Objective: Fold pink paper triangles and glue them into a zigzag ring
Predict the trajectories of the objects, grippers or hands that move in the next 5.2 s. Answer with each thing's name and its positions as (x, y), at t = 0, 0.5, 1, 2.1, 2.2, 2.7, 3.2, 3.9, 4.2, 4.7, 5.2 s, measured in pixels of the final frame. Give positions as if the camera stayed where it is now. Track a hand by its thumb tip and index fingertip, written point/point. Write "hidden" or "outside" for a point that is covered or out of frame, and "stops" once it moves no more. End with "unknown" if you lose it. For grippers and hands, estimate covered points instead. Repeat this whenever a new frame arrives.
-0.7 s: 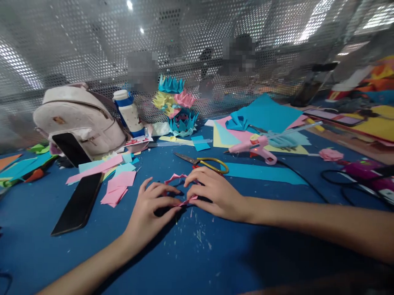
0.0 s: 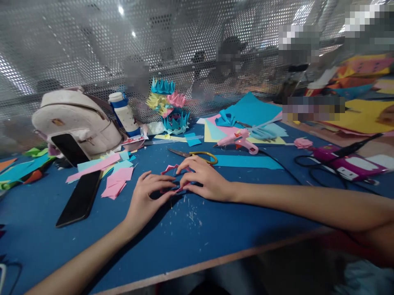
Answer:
pink zigzag paper ring: (175, 179) (175, 187) (177, 191) (173, 189) (173, 186) (174, 185) (174, 187) (175, 192) (176, 193) (177, 194) (181, 195)
left hand: (175, 189)/(175, 187) (169, 195)/(167, 199) (175, 201)/(178, 200) (174, 201)/(176, 200) (170, 195)/(172, 196) (172, 197)/(171, 198) (178, 211)/(180, 188) (177, 206)/(178, 196) (177, 206)/(174, 206) (179, 208)/(173, 205) (175, 208)/(174, 207)
right hand: (183, 187)/(183, 188) (184, 180)/(182, 185) (183, 198)/(185, 197) (183, 194)/(183, 196) (183, 189)/(182, 191) (186, 188)/(184, 191) (185, 188)/(183, 192) (190, 185)/(186, 194) (189, 194)/(185, 200) (184, 198)/(185, 198) (189, 188)/(192, 194)

